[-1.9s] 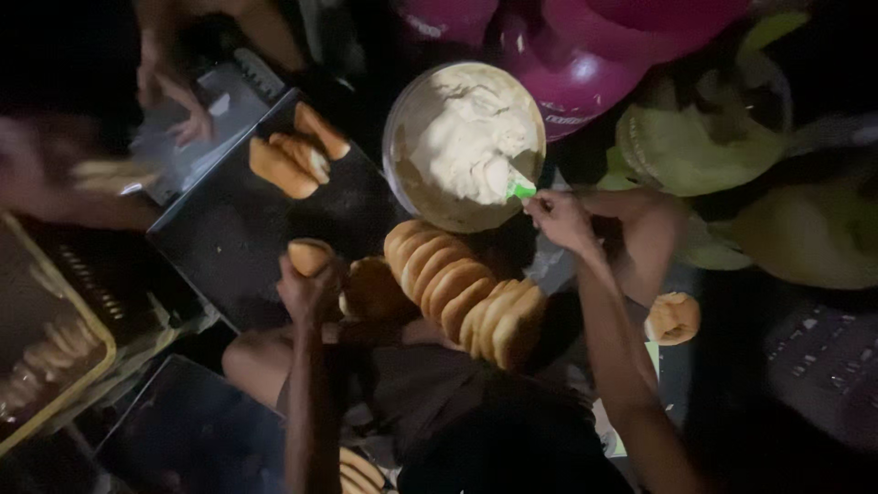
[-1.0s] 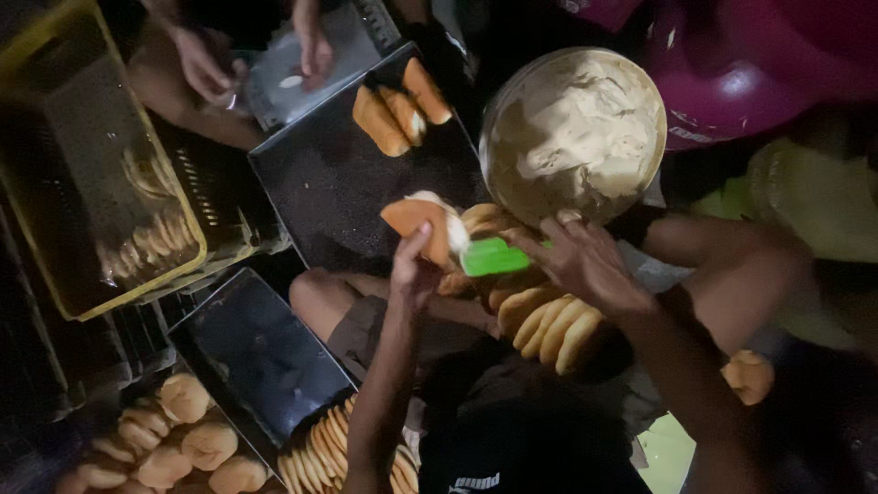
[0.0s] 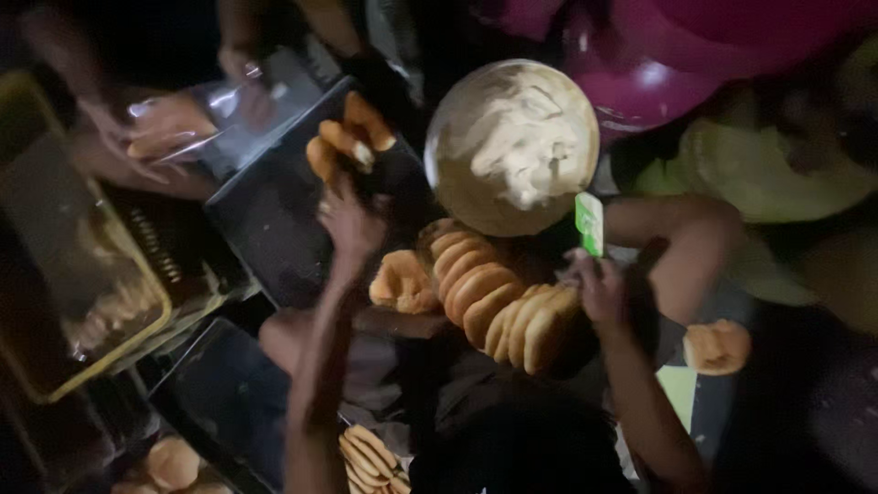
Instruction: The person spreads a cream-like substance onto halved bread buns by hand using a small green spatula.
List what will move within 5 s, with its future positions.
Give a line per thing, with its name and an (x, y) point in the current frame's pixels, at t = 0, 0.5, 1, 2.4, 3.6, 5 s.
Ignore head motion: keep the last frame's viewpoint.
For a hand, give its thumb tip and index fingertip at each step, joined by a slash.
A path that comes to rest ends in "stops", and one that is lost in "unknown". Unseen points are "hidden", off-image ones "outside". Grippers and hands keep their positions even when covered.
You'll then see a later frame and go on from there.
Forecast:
small green spatula: (590, 226) (619, 221) (561, 197) (439, 275) (553, 187) (428, 288)
halved bread bun: (324, 159) (337, 172) (337, 172) (337, 172) hidden hidden
halved bread bun: hidden hidden hidden (404, 287) (332, 160) (333, 177)
halved bread bun: hidden hidden hidden hidden (407, 336) (395, 293)
stack of bread buns: (532, 328) (495, 332) (435, 320) (410, 318) stops
left hand: (385, 202)/(343, 178) (472, 313)/(482, 297) (456, 361)/(412, 317) (390, 279)/(418, 266) (362, 195)/(343, 180) (367, 265)/(402, 260)
right hand: (583, 254)/(572, 257) (603, 247)/(586, 254) (587, 227)/(594, 226) (484, 271)/(455, 255) (577, 223)/(581, 206) (463, 282)/(436, 268)

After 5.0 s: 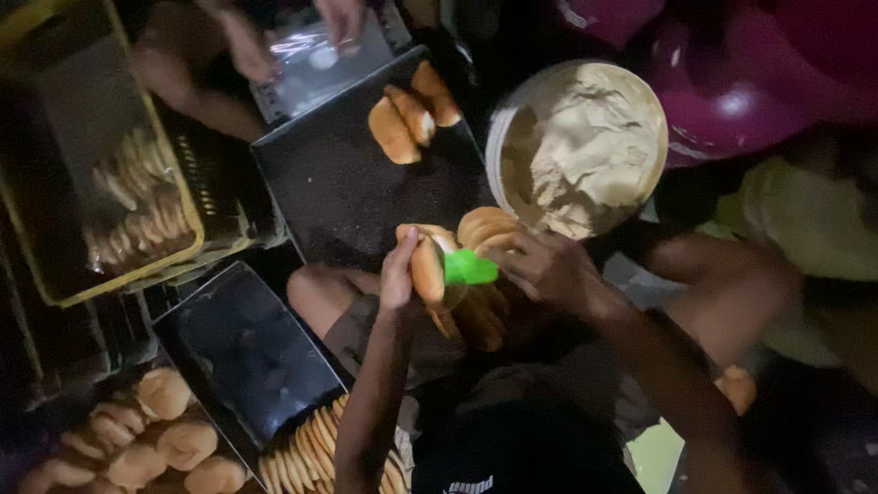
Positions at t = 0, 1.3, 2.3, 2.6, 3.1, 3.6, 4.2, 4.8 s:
small green spatula: (469, 268) (587, 212) (542, 219) (503, 247) (467, 285) (483, 276) (541, 251) (573, 194)
halved bread bun: (427, 263) (363, 121) (376, 141) (376, 141) (376, 141) (376, 141) hidden hidden
halved bread bun: hidden (431, 306) (427, 302) (372, 275) (420, 282) (391, 248) (388, 171) (390, 119)
left hand: (408, 230)/(442, 233) (387, 140)/(370, 127) (450, 332)/(422, 256) (361, 258)/(381, 239) (416, 250)/(432, 243) (408, 250)/(419, 240) (401, 174)/(401, 162) (413, 247)/(397, 219)
right hand: (505, 269)/(483, 250) (599, 244)/(604, 245) (548, 228)/(550, 238) (527, 254)/(521, 233) (508, 272)/(480, 260) (530, 274)/(505, 257) (560, 269)/(555, 244) (596, 229)/(600, 222)

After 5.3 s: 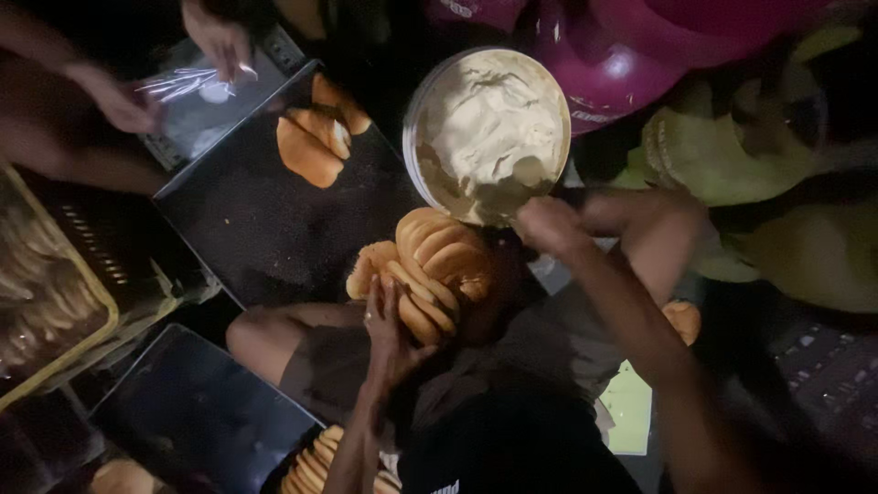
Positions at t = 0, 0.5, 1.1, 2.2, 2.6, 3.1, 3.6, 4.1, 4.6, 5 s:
small green spatula: (486, 217) (459, 254) (432, 294) (488, 236) (491, 200) (478, 210) (470, 229) (424, 281) (475, 221) (486, 220)
halved bread bun: (416, 318) (379, 303) (374, 321) (325, 209) (307, 190) stops
halved bread bun: hidden hidden hidden (435, 326) (435, 326) (440, 313) (386, 314) (371, 298) (311, 240) (337, 217)
left hand: (439, 343)/(385, 279) (329, 276)/(370, 259) (369, 284)/(395, 268) (340, 188)/(331, 177) (385, 259)/(352, 237) (481, 329)/(410, 288) (389, 287)/(399, 274) (367, 251)/(390, 242) (327, 226)/(319, 213) (350, 198)/(338, 187)
right hand: (523, 221)/(526, 217) (484, 267)/(479, 249) (469, 296)/(441, 276) (524, 246)/(504, 223) (521, 223)/(529, 213) (487, 219)/(495, 214) (488, 240)/(488, 239) (460, 272)/(434, 254) (511, 235)/(494, 209) (518, 237)/(506, 212)

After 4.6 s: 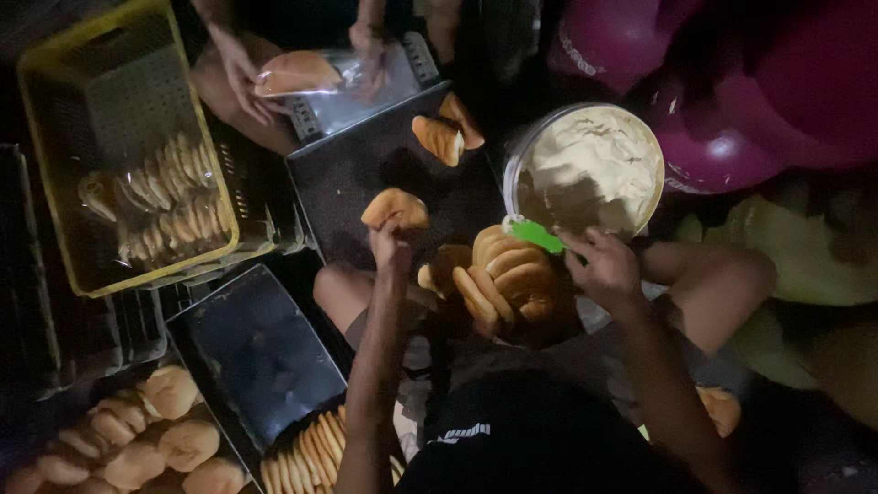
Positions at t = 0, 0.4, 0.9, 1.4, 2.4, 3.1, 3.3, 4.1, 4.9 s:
small green spatula: (535, 235) (544, 240) (540, 209) (535, 222) (495, 241) (566, 225) (580, 207) (511, 233) (500, 256)
halved bread bun: (394, 210) (414, 203) (320, 78) (320, 78) (320, 78) (320, 78) (320, 78) hidden hidden
halved bread bun: (473, 299) (473, 299) (473, 299) (442, 275) (400, 211) (388, 142) (403, 152) stops
halved bread bun: hidden hidden hidden (482, 294) (482, 294) (482, 294) (482, 294) (439, 282) (405, 223)
left hand: (398, 214)/(394, 202) (420, 200)/(412, 188) (467, 282)/(436, 238) (461, 295)/(442, 257) (408, 215)/(414, 205) (404, 159)/(388, 148) (443, 224)/(416, 200) (429, 255)/(442, 257) (415, 231)/(423, 225)
right hand: (565, 255)/(555, 228) (570, 262)/(564, 237) (551, 239)/(554, 232) (544, 231)/(537, 229) (527, 255)/(516, 233) (582, 248)/(586, 234) (590, 241)/(595, 227) (526, 249)/(525, 250) (531, 269)/(518, 247)

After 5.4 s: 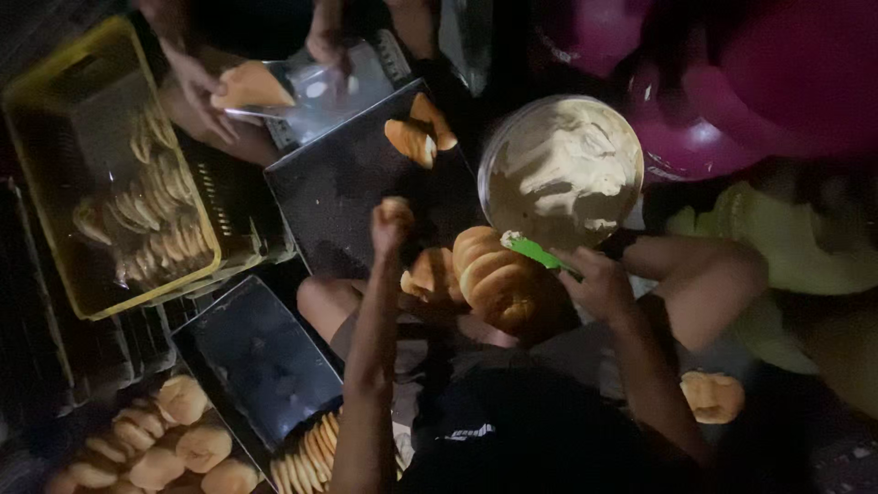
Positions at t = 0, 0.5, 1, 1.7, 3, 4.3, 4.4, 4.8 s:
small green spatula: (532, 251) (568, 218) (543, 244) (488, 271) (556, 250) (536, 243) (528, 254) (478, 270)
halved bread bun: (397, 211) (406, 163) (406, 163) (406, 163) (406, 163) hidden hidden hidden
halved bread bun: (510, 298) (510, 298) (508, 278) (446, 271) (387, 199) (402, 189) stops
halved bread bun: hidden hidden hidden hidden (502, 292) (486, 277) (458, 267) (452, 282)
left hand: (403, 215)/(402, 206) (459, 207)/(445, 194) (531, 301)/(552, 281) (431, 239)/(457, 241) (391, 194)/(394, 192) (489, 304)/(472, 267) (464, 289)/(459, 267) (418, 263)/(447, 252)
right hand: (560, 274)/(555, 248) (595, 251)/(594, 239) (554, 253)/(561, 255) (511, 268)/(493, 253) (568, 264)/(570, 253) (543, 257)/(548, 255) (544, 266)/(549, 259) (513, 275)/(498, 253)

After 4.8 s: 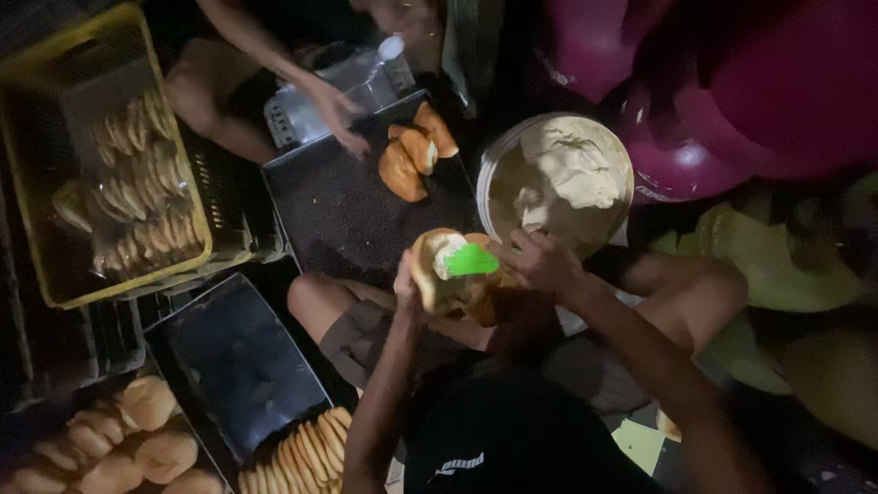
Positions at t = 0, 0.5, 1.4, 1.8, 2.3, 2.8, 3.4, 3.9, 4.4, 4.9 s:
small green spatula: (471, 259) (474, 275) (566, 232) (542, 228) (512, 243) (477, 257) (509, 251) (572, 252) (575, 254) (561, 249)
halved bread bun: (444, 270) (419, 255) (382, 179) (404, 158) stops
halved bread bun: hidden hidden (484, 285) (486, 274) (460, 281) (442, 255) (397, 223) (395, 191) (399, 216) (391, 146)
left hand: (409, 252)/(438, 243) (426, 259)/(437, 251) (384, 177)/(382, 173) (511, 297)/(516, 267) (434, 251)/(468, 253) (428, 245)/(452, 243) (404, 224)/(399, 210) (399, 185)/(404, 184) (415, 214)/(408, 223) (406, 162)/(386, 166)
right hand: (504, 266)/(491, 244) (508, 286)/(492, 262) (577, 263)/(580, 250) (547, 264)/(554, 250) (519, 273)/(514, 244) (505, 267)/(491, 248) (537, 270)/(528, 250) (584, 271)/(584, 254) (580, 267)/(583, 252) (571, 265)/(573, 249)

